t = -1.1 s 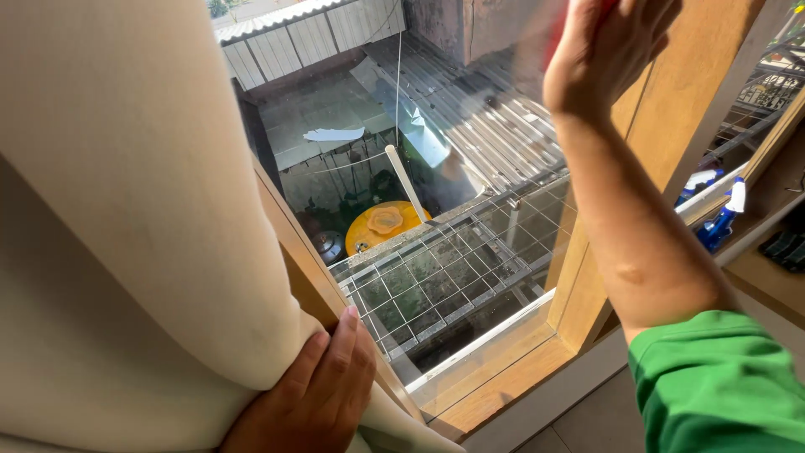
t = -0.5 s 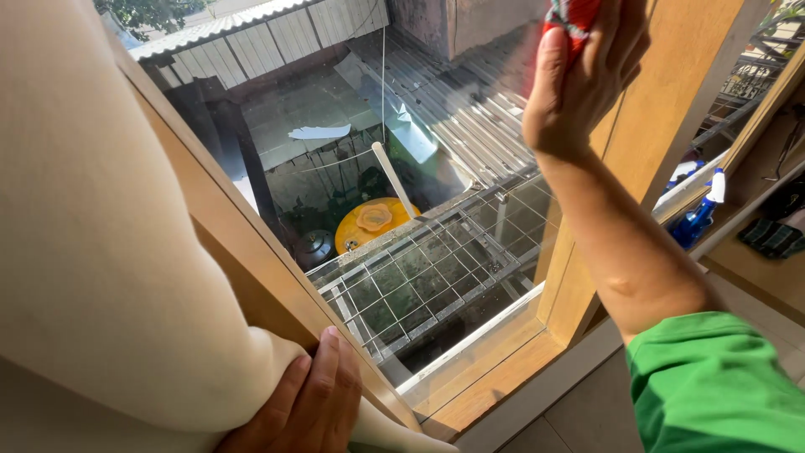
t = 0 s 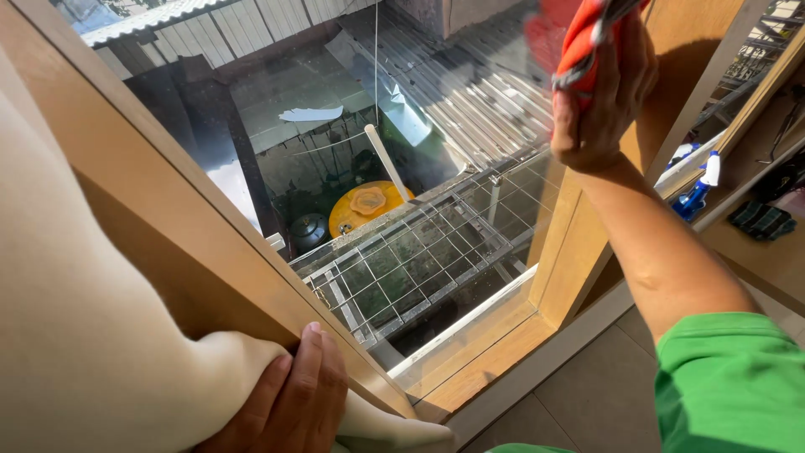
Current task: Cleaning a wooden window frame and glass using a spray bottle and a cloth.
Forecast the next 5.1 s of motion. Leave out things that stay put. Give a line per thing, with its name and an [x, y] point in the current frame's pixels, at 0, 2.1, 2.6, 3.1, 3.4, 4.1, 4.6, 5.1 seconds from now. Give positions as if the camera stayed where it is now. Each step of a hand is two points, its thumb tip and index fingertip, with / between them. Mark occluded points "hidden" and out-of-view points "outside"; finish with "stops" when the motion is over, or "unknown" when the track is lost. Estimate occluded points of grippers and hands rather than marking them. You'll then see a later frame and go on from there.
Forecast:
red cleaning cloth: [594, 40] [504, 178] [430, 275] [360, 261] [519, 196] [548, 218] [587, 155] [420, 181]
cream curtain: [88, 327] hidden [99, 239] [54, 276] [79, 330] [137, 432] outside outside
right hand: [546, 122]/[575, 70] [480, 215]/[476, 198] [434, 297]/[419, 300] [340, 297]/[338, 271] [504, 220]/[515, 201] [519, 241]/[550, 219] [540, 202]/[576, 170] [380, 236]/[380, 192]

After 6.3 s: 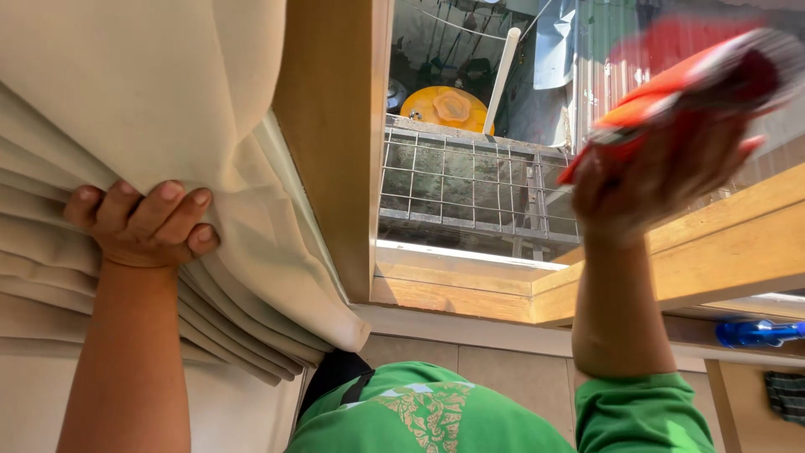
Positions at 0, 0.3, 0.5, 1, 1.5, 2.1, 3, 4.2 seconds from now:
red cleaning cloth: [679, 94] [558, 215] [581, 212] [574, 246] [625, 247] [498, 237] [755, 167] [494, 136]
cream curtain: [151, 164] [175, 172] [185, 177] [197, 188] [208, 227] [181, 186] [154, 163] [146, 151]
left hand: [201, 233]/[204, 187] [194, 235]/[192, 189] [194, 235]/[194, 189] [195, 238]/[196, 195] [192, 243]/[191, 217] [195, 236]/[196, 191] [197, 236]/[199, 188] [192, 228]/[197, 183]
right hand: [582, 174]/[631, 134] [516, 231]/[548, 214] [543, 223]/[583, 202] [547, 253]/[591, 249] [592, 256]/[645, 251] [482, 248]/[476, 235] [665, 194]/[748, 173] [455, 176]/[460, 154]

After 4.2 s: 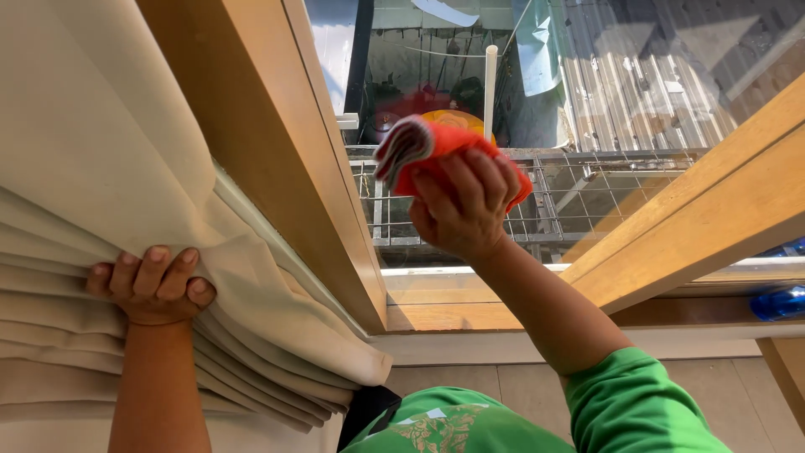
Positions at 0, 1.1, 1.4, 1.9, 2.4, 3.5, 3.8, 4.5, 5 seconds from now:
red cleaning cloth: [447, 157] [443, 263] [512, 178] [580, 157] [541, 229] [546, 270] [599, 209] [552, 206] [513, 242]
cream curtain: [145, 226] [130, 224] [128, 224] [136, 227] [140, 226] [153, 231] [158, 229] [169, 239] [157, 240]
right hand: [420, 199]/[417, 179] [430, 281]/[420, 275] [477, 220]/[481, 203] [535, 208]/[550, 184] [525, 245]/[547, 232] [533, 275]/[568, 260] [563, 219]/[621, 205] [498, 227]/[534, 211] [483, 256]/[481, 250]

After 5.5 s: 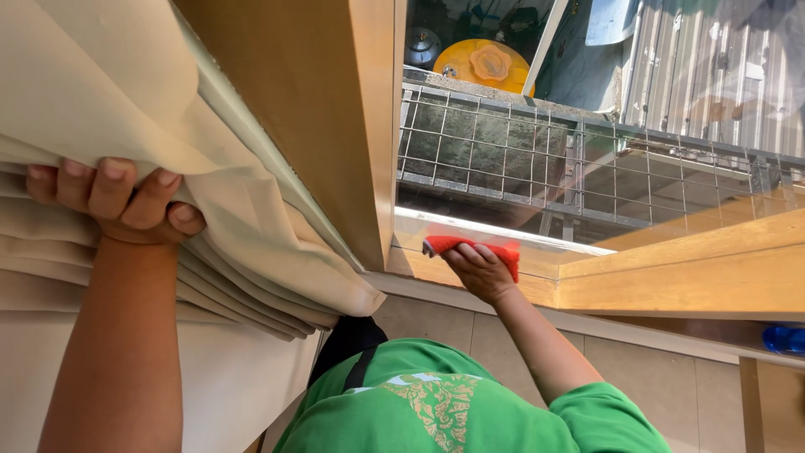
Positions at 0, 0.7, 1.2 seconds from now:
red cleaning cloth: [473, 250] [474, 257] [434, 251]
right hand: [459, 262]/[441, 248] [463, 266]/[445, 251] [423, 263]/[406, 249]

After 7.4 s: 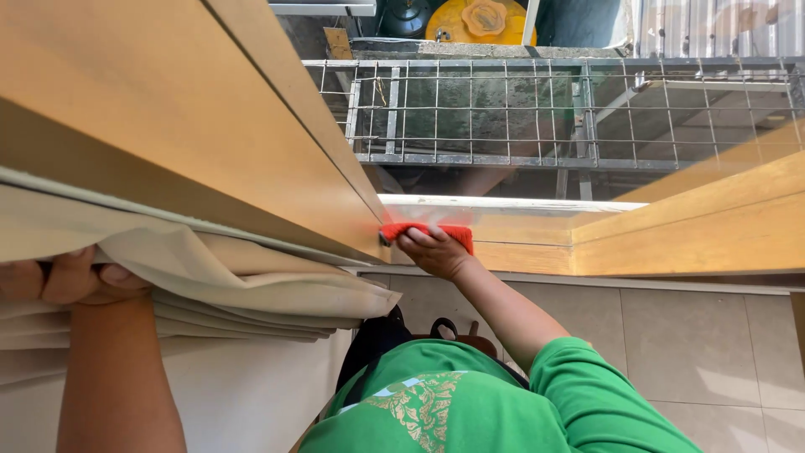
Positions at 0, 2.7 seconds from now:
red cleaning cloth: [426, 234] [448, 228]
right hand: [417, 246]/[402, 237] [434, 239]/[430, 224]

